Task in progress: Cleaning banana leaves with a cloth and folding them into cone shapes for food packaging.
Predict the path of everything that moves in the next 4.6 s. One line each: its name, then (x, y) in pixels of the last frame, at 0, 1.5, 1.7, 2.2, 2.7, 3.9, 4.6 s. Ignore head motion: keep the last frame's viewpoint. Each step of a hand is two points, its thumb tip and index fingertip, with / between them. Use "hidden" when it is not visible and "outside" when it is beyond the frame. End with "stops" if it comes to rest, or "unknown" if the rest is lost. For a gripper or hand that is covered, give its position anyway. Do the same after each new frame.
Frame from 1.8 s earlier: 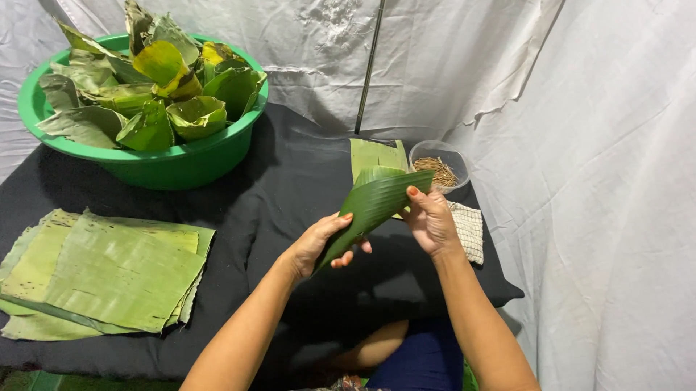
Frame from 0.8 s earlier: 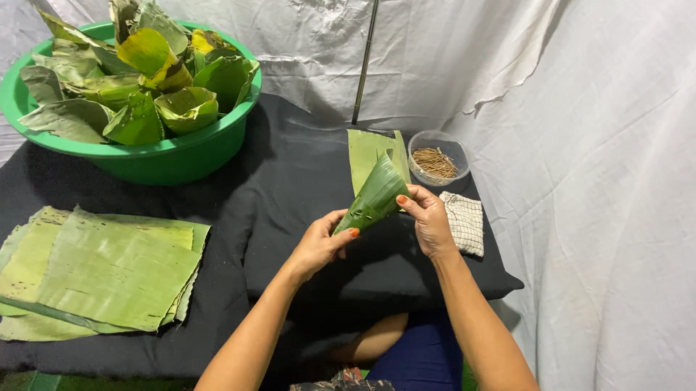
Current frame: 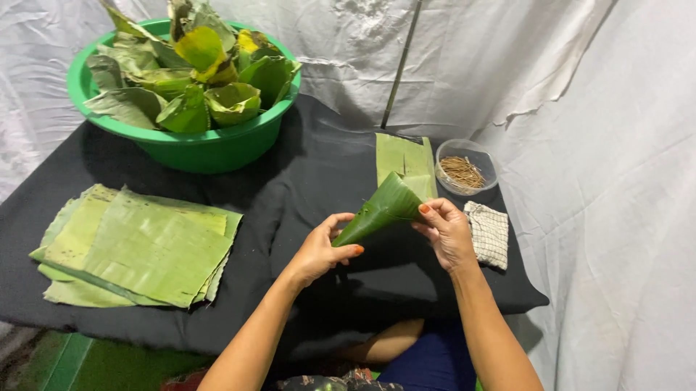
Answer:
rolled banana leaf cone: (383, 209) (248, 131) (240, 77) (168, 29) (144, 23) (135, 44) (126, 68)
left hand: (360, 250)/(353, 218) (205, 180)/(210, 153) (197, 131)/(192, 107) (165, 110)/(148, 96) (138, 93)/(153, 83) (165, 110)/(159, 111) (159, 109)/(153, 111)
right hand: (421, 207)/(423, 207) (327, 131)/(320, 118) (319, 77)/(319, 71) (247, 22)/(254, 14) (228, 17)/(238, 12) (198, 47)/(194, 33) (198, 52)/(187, 43)

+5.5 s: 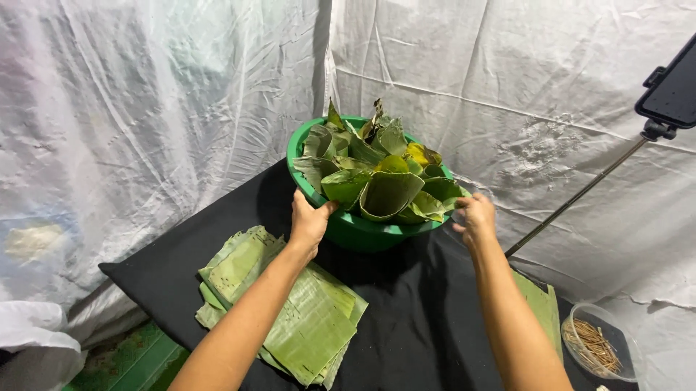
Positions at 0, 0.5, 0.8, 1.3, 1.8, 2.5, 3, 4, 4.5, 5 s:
rolled banana leaf cone: (388, 194) (388, 194) (388, 194) (388, 194) (388, 194) (388, 194) (388, 194) (362, 185) (345, 178) (343, 185)
green plastic basin of leaf cones: (370, 185) (366, 187) (375, 189) (385, 200) stops
left hand: (341, 205)/(313, 186) (297, 167)/(293, 158) (304, 153)/(305, 142) (331, 169)/(314, 139) (338, 201)/(334, 198) (405, 222)/(408, 223) (382, 210)/(404, 197) (369, 170)/(372, 155) (321, 193)/(328, 181) (268, 288)/(252, 252)
right hand: (458, 197)/(475, 192) (428, 231)/(431, 225) (399, 247)/(418, 238) (428, 236)/(460, 222) (453, 232)/(445, 219) (443, 208)/(441, 201) (461, 194)/(454, 176) (451, 165)/(446, 151) (414, 216)/(422, 189) (339, 320)/(340, 295)

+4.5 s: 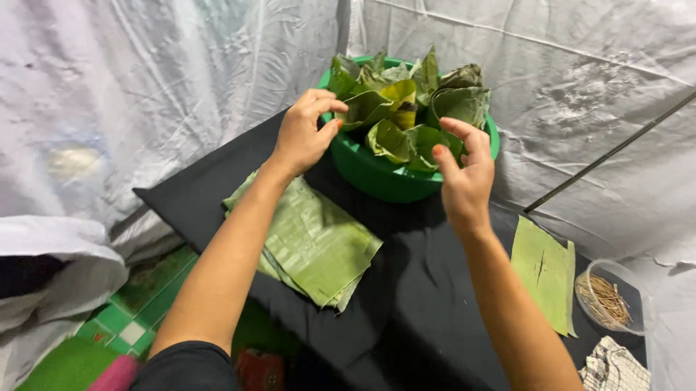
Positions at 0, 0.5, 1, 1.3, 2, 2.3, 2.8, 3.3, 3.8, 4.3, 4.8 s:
darker green banana leaf sheet: (321, 241) (313, 239) (318, 236) (316, 232) (415, 267) (477, 299) (513, 327) (509, 326) (541, 343) (502, 315) (541, 340)
white checkered cloth: (614, 367) (614, 367) (614, 367) (614, 367) (614, 367) (614, 367) (606, 378) (613, 367) (481, 290) (547, 331) (493, 278)
left hand: (339, 124)/(347, 112) (285, 220)/(271, 186) (286, 221)/(285, 214) (283, 217)/(282, 204) (371, 254)/(372, 231) (429, 283)/(436, 263) (464, 312)/(461, 266) (448, 310)/(460, 281) stops
right hand: (432, 147)/(442, 120) (351, 250)/(353, 228) (346, 266)/(364, 235) (359, 257)/(366, 251) (466, 276)/(472, 265) (533, 309)/(541, 300) (588, 358)/(598, 346) (625, 390)/(615, 363) (472, 319)/(471, 291) (545, 366)/(530, 334) (485, 307)/(474, 280)

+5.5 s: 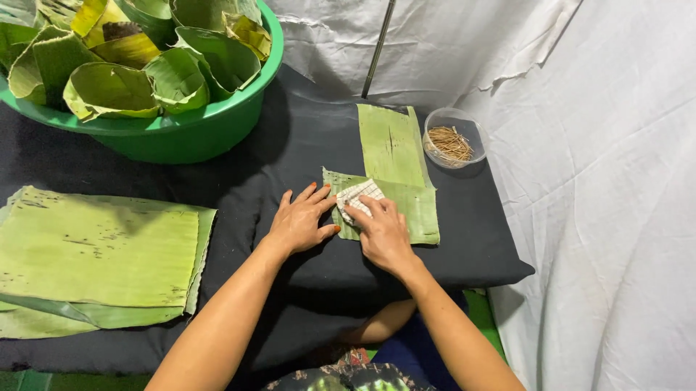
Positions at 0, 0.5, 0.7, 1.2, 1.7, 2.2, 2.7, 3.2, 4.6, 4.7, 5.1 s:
darker green banana leaf sheet: (411, 212) (374, 209) (406, 207) (383, 210) (381, 210) (378, 211) (383, 221) (383, 221) (384, 231) stops
light green slit banana leaf sheet: (390, 144) (390, 144) (390, 144) (390, 144) (388, 143) (381, 138) (378, 158) (382, 176) (368, 187) (365, 188) (360, 190)
white checkered cloth: (358, 199) (414, 203) (359, 209) (447, 197) (462, 215) (462, 215) (462, 215) (462, 215) (399, 177) (393, 169) (365, 171)
left hand: (333, 228)/(337, 198) (333, 227)/(336, 198) (333, 227)/(336, 198) (333, 227)/(335, 199) (332, 226)/(334, 204) (328, 227)/(334, 204) (318, 197)/(314, 176) (327, 215)/(333, 195) (324, 234)/(335, 214) stops
right hand: (368, 231)/(346, 212) (423, 232)/(404, 209) (374, 238)/(351, 220) (455, 221)/(440, 202) (415, 173)/(421, 162) (417, 160)/(415, 158) (424, 154)/(417, 143) (421, 167)/(420, 147) (417, 190)/(400, 174) (412, 183)/(394, 163) (380, 186)/(360, 168)

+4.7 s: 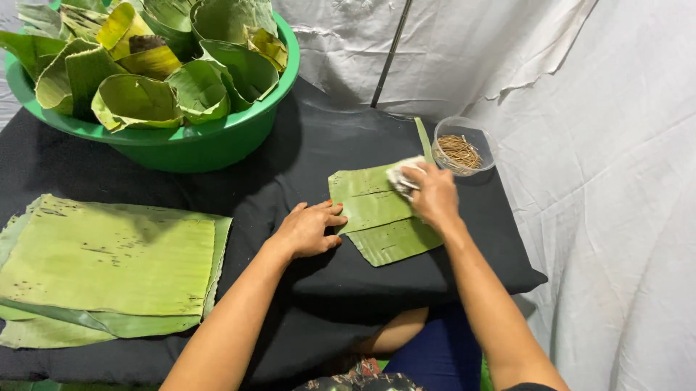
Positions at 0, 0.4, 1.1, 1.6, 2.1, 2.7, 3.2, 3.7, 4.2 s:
darker green banana leaf sheet: (396, 241) (396, 241) (400, 243) (394, 254) (396, 256) (401, 247) (403, 248) (414, 253) (437, 252)
white checkered cloth: (407, 177) (378, 179) (395, 194) (412, 208) (412, 208) (412, 208) (412, 208) (412, 208) (423, 193)
left hand: (336, 242)/(346, 222) (336, 242)/(345, 222) (335, 242)/(345, 222) (329, 235)/(340, 222) (330, 234)/(338, 219) (347, 246)/(337, 182) (349, 242)/(341, 203) (353, 242)/(343, 203) (422, 224)/(421, 192)
right hand: (421, 190)/(403, 171) (388, 193)/(369, 176) (390, 201)/(384, 181) (439, 224)/(439, 210) (427, 203)/(431, 203) (431, 187)/(432, 188) (432, 194)/(440, 181) (429, 199)/(429, 206) (433, 201)/(430, 205)

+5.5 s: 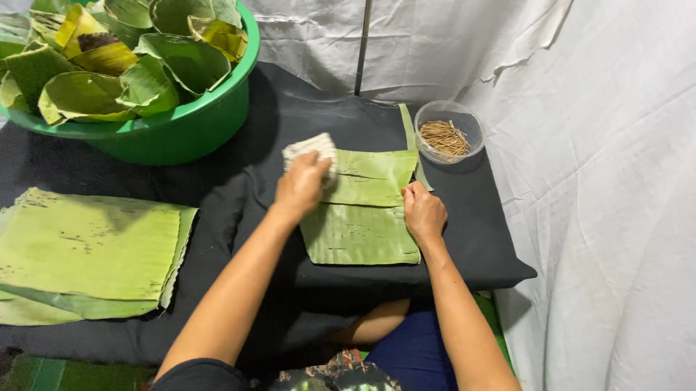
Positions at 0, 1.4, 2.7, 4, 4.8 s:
white checkered cloth: (311, 156) (314, 218) (311, 174) (360, 212) (335, 231)
left hand: (318, 174)/(331, 164) (325, 232)/(340, 224) (319, 191)/(333, 185) (368, 232)/(384, 226) (339, 251)/(355, 246)

